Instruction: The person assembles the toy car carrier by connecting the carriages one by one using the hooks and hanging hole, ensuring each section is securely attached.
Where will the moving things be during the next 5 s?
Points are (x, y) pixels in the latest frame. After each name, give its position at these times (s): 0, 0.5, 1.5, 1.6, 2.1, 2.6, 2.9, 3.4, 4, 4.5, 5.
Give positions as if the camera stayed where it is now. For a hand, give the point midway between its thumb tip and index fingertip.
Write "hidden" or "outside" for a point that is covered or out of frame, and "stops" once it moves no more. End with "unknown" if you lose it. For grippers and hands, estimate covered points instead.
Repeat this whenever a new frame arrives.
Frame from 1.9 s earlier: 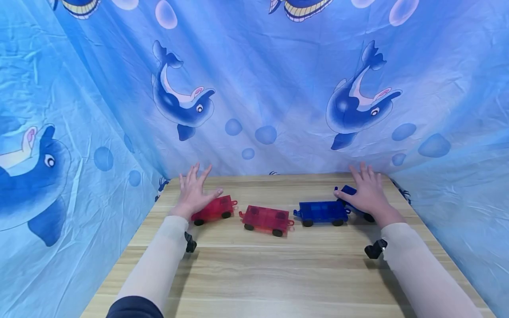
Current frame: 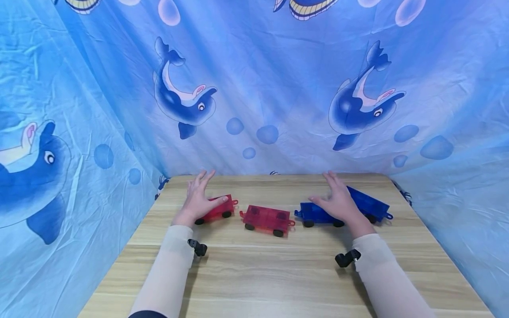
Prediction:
left hand: (215, 185) (218, 189) (226, 194) (226, 195) (225, 199) (224, 202) (223, 204) (222, 205) (220, 204) (220, 203) (227, 203)
right hand: (314, 185) (301, 188) (280, 201) (279, 203) (271, 211) (268, 217) stops

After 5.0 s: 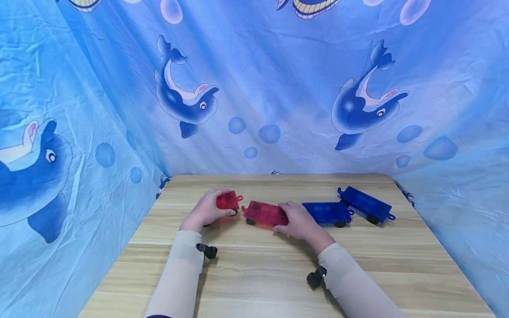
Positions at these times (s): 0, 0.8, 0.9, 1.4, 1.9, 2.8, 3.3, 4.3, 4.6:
red toy carriage: (219, 206) (222, 211) (222, 211) (222, 210) (222, 210) (214, 212) (208, 213) (201, 213) (201, 213)
red toy carriage: (268, 216) (269, 215) (269, 215) (269, 215) (269, 214) (264, 214) (257, 214) (251, 214) (251, 214)
left hand: (228, 202) (232, 208) (232, 209) (232, 208) (232, 211) (222, 213) (216, 213) (209, 212) (213, 205)
right hand: (271, 219) (271, 218) (271, 218) (271, 219) (272, 218) (273, 217) (267, 216) (259, 215) (264, 213)

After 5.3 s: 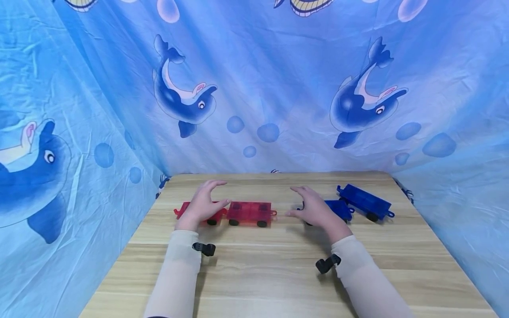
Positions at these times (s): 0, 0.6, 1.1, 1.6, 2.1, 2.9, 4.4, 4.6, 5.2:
blue toy carriage: (326, 211) (326, 211) (326, 211) (326, 211) (326, 211) (325, 212) (313, 212) (311, 212) (305, 213)
left hand: (223, 192) (245, 197) (254, 203) (258, 206) (261, 214) stops
right hand: (283, 201) (296, 202) (305, 203) (306, 207) (307, 212) (306, 212) (294, 213) (292, 214) (286, 214)

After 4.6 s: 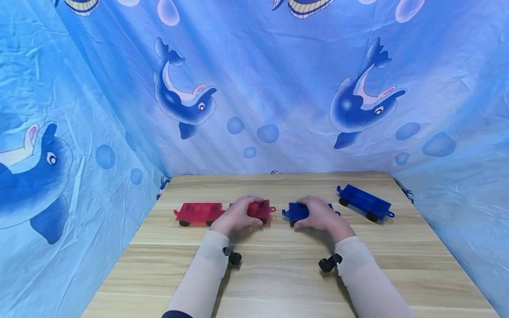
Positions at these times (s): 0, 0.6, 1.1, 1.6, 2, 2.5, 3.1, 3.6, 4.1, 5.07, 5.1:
red toy carriage: (200, 213) (200, 213) (200, 213) (200, 213) (200, 213) (200, 213) (194, 213) (185, 213) (177, 213) stops
red toy carriage: (249, 211) (249, 211) (250, 211) (250, 211) (249, 211) (248, 212) (243, 213) (234, 213) (226, 213) stops
blue toy carriage: (311, 213) (305, 213) (301, 213) (300, 213) (300, 213) (297, 213) (294, 213) (285, 213) (276, 213) stops
left hand: (258, 213) (259, 213) (259, 213) (259, 213) (258, 213) (258, 214) (252, 215) (241, 215) (233, 214) stops
right hand: (292, 214) (286, 215) (281, 214) stops

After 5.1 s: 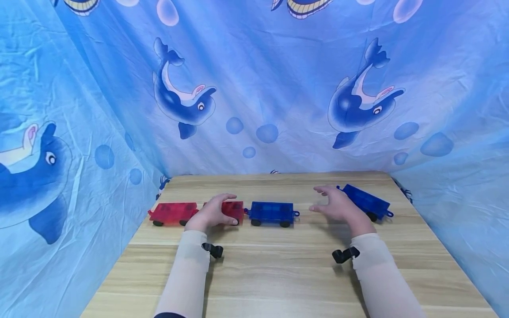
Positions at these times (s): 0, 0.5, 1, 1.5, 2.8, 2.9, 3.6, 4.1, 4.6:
left hand: (232, 210) (238, 194) (250, 188) (268, 194) (280, 213) stops
right hand: (308, 198) (323, 191) (331, 188) (336, 186) (353, 195) stops

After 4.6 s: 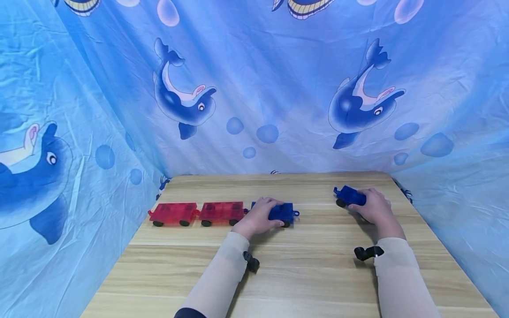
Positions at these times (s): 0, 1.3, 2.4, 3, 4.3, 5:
blue toy carriage: (361, 202) (345, 206) (330, 210) (325, 211) stops
right hand: (353, 199) (335, 203) (320, 208) (315, 210) (311, 212) (311, 213)

